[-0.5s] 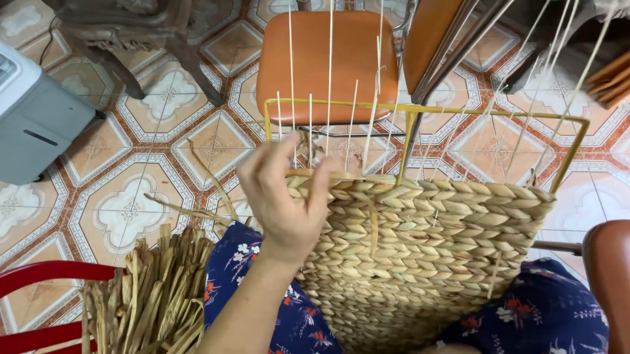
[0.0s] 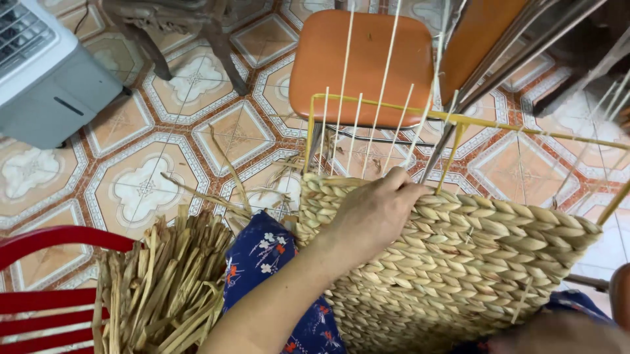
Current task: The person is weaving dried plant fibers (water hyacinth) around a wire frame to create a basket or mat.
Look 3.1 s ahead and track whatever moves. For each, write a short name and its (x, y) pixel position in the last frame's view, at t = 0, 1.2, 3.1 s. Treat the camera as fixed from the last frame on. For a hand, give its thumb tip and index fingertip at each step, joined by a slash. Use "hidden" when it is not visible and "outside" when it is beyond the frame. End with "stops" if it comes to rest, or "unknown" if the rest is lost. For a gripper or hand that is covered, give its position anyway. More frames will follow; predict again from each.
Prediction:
woven basket on wire frame: (433, 251) (423, 265) (404, 257)
left hand: (407, 200)/(420, 182) (426, 202)/(423, 190) (199, 111)/(218, 98)
right hand: (486, 239)/(477, 210) (428, 185)/(424, 172) (429, 190)/(435, 172)

